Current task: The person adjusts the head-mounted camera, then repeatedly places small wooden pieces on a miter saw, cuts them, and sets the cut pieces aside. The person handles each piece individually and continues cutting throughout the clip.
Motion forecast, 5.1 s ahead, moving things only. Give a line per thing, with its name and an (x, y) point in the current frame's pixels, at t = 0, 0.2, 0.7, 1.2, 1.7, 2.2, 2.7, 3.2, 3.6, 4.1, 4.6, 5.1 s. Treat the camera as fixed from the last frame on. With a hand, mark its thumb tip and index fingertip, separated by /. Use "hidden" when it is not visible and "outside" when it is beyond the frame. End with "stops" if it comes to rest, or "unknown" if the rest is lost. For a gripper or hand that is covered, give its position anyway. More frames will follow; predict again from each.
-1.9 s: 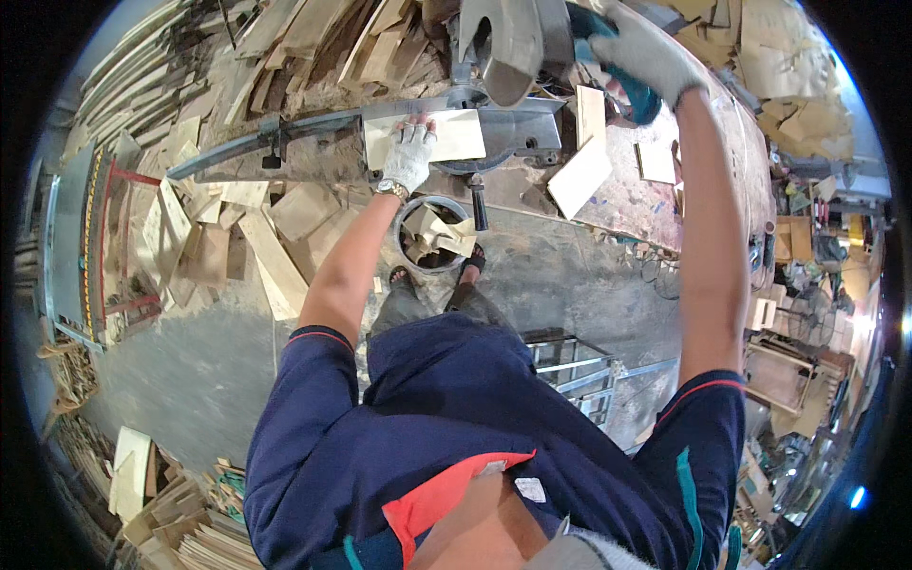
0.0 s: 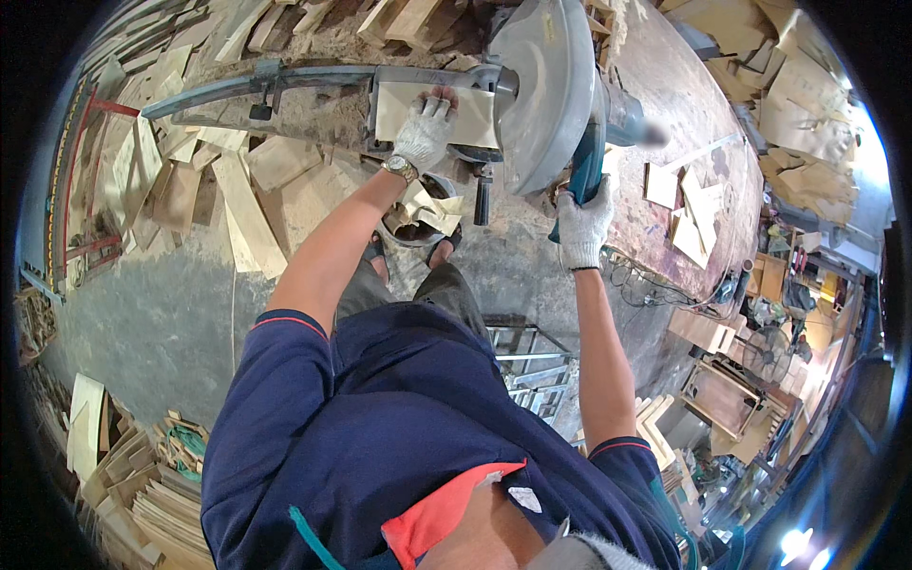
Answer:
pale wooden board: (436, 114) (435, 112) (435, 113) (434, 113) (433, 113) (431, 112) (416, 156) (308, 297) (312, 284) (426, 232) (415, 193) (446, 112)
wooden board with dark grain: (610, 160) (610, 160) (610, 160) (610, 160) (610, 160) (610, 160) (610, 160) (610, 160) (610, 160) (610, 160) (610, 160) (587, 178)
miter saw head with teal handle: (566, 103) (564, 101) (562, 106) (558, 108) (559, 109) (552, 107) (624, 68) (627, 50) stops
narrow wooden offcut: hidden hidden hidden hidden hidden hidden (492, 114) (489, 107) (442, 208) hidden hidden hidden
left hand: (440, 128)/(453, 94) (438, 127)/(452, 93) (437, 130)/(451, 97) (434, 132)/(452, 96) (439, 131)/(452, 97) (437, 134)/(452, 100) (411, 176)/(428, 147) (312, 312)/(307, 306) (315, 297)/(314, 296) (396, 229)/(391, 219) (391, 189)/(395, 181) (445, 141)/(437, 147)
right hand: (565, 193)/(582, 184) (563, 191)/(581, 181) (561, 192)/(581, 179) (557, 193)/(579, 180) (556, 193)/(571, 182) (544, 191)/(562, 180) (654, 78)/(647, 68) (478, 126)/(498, 125) (454, 222)/(460, 203) (480, 175)/(470, 184) (544, 204)/(539, 212) (535, 190)/(579, 182)

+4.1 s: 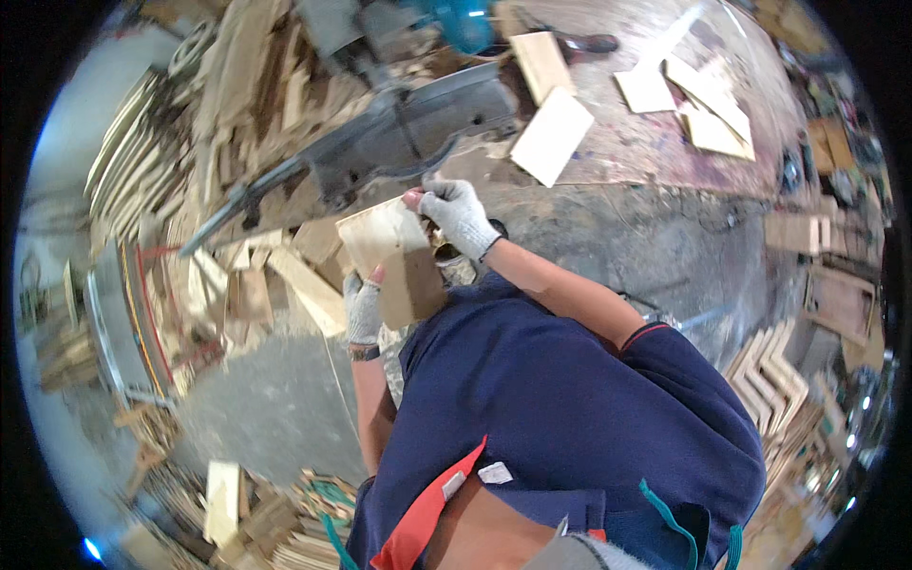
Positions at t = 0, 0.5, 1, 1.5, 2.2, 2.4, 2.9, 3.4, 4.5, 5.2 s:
pale wooden board: (392, 261) (390, 228) (384, 149) (391, 146) (389, 146) (389, 146) hidden hidden hidden hidden
wooden board with dark grain: (551, 135) (551, 135) (550, 130) (555, 128) (475, 178) (447, 188) (391, 145) stops
left hand: (378, 266)/(378, 258) (365, 235)/(375, 225) (397, 172)/(399, 179) (403, 175)/(390, 151) (415, 191)/(412, 173) (400, 210)/(400, 192) (368, 183)/(343, 172) (384, 181)/(366, 172) (392, 183)/(375, 165) (396, 186)/(375, 165)
right hand: (409, 193)/(410, 204) (515, 180)/(523, 188) (517, 169)/(560, 137) (522, 164)/(558, 131) (555, 161)/(548, 162) (517, 164)/(507, 151) (458, 119)/(460, 107) (462, 134)/(466, 124) (448, 157)/(438, 120) (455, 160)/(443, 136)

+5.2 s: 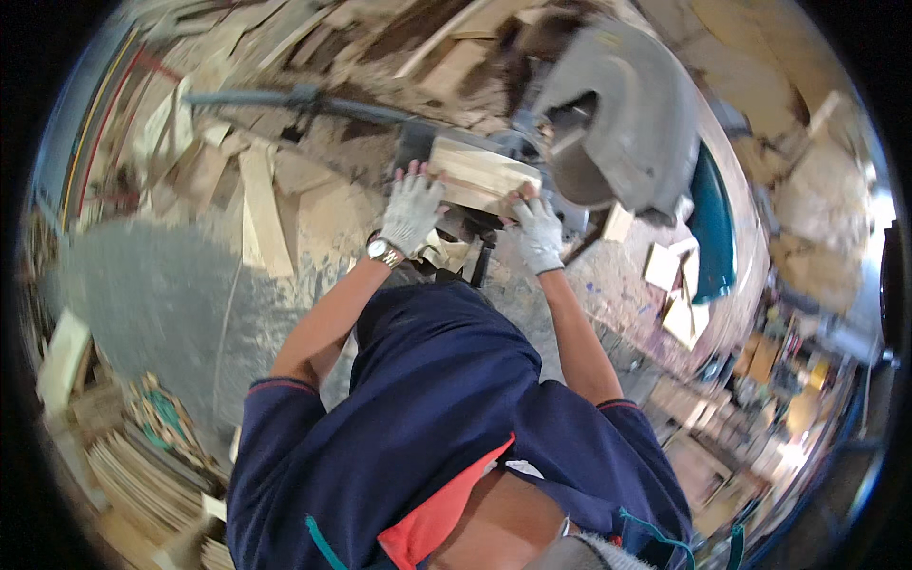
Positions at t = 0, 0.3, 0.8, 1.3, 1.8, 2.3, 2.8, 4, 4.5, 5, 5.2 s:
wooden board with dark grain: (483, 177) (466, 171) (456, 168) (466, 169) (526, 193) hidden hidden (520, 187) (516, 190) (498, 179) (501, 180)
short tan wooden board: (617, 224) (617, 224) (616, 204) (605, 236) (479, 187) (477, 172) (477, 172) (475, 175) stops
left hand: (442, 206)/(439, 173) (431, 202)/(429, 164) (420, 190)/(414, 159) (426, 193)/(423, 161) (428, 207)/(429, 151) (442, 195)/(435, 173) (443, 194)/(439, 172) (430, 196)/(429, 166) (423, 196)/(440, 165) (420, 183)/(447, 157) (428, 193)/(451, 157)
right hand: (506, 223)/(513, 197) (493, 217)/(502, 192) (594, 220)/(583, 217) (579, 261)/(574, 261) (511, 215)/(534, 197) (503, 209)/(519, 177) (505, 210)/(519, 180) (501, 214)/(523, 187) (503, 214)/(520, 187) (490, 212)/(502, 179) (531, 211)/(550, 187)

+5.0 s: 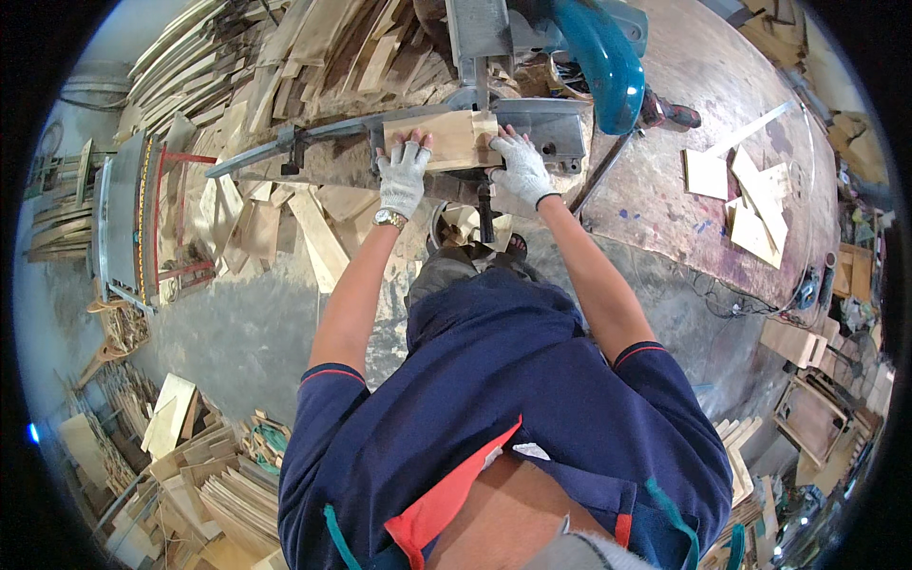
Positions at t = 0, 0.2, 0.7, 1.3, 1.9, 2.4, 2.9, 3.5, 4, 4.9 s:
short tan wooden board: (430, 142) (431, 140) (453, 132) (470, 119) (458, 123) (465, 121) (459, 126) (461, 123) (460, 128) (457, 133)
miter saw head with teal handle: (544, 40) (544, 40) (540, 25) (521, 69) (522, 91) (513, 80) (528, 105) (524, 107) (528, 116) (535, 124)
left hand: (415, 169)/(428, 137) (424, 175)/(428, 136) (434, 169)/(443, 131) (444, 149)/(448, 129) (435, 155)/(442, 132) (438, 154)/(445, 131) (434, 160)/(440, 139) (435, 156)/(444, 137) (435, 160)/(444, 139) (436, 167)/(440, 146)
right hand: (490, 172)/(489, 138) (520, 156)/(529, 126) outside (593, 126)/(603, 112) (568, 151)/(578, 147) (579, 145)/(587, 144) (560, 172)/(573, 165) (559, 174)/(570, 167) (556, 186)/(570, 177) (557, 195)/(570, 184)

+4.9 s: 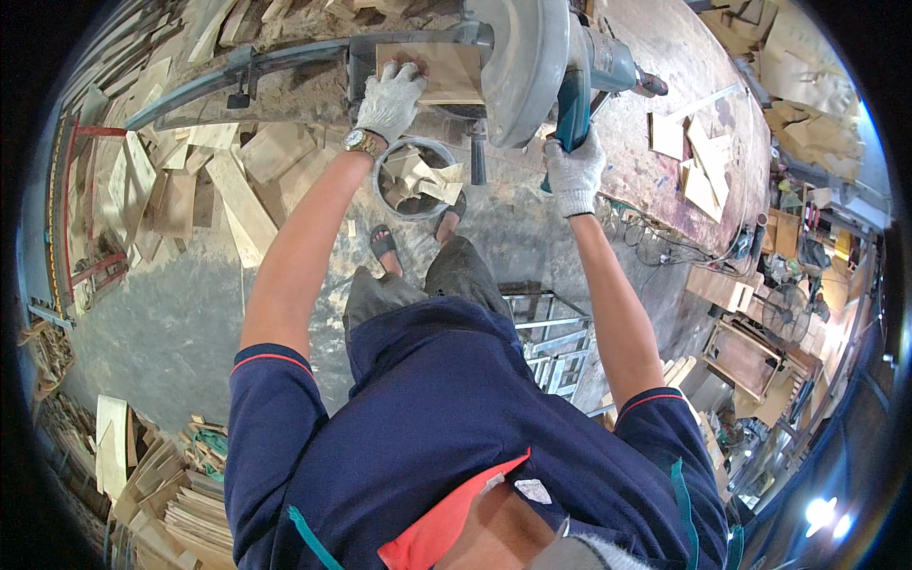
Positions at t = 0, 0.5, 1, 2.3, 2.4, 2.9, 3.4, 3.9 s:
short tan wooden board: (429, 73) (423, 69) (397, 113) (455, 223) (475, 212) (639, 131) (651, 133) (651, 133)
miter saw head with teal handle: (544, 68) (546, 59) outside outside stops
left hand: (414, 104)/(420, 81) (400, 111)/(416, 75) (384, 161)/(372, 135) (421, 256)/(414, 245) (440, 242)/(433, 230) (480, 257)/(472, 252) (486, 225)/(490, 226) (480, 210)/(498, 191)
right hand: (553, 140)/(565, 131) (550, 134)/(569, 119) (661, 14)/(655, 3) (494, 242)/(483, 230) (511, 233)/(496, 220) (640, 163)/(628, 166) (610, 243)/(605, 250) (589, 274)/(586, 275)

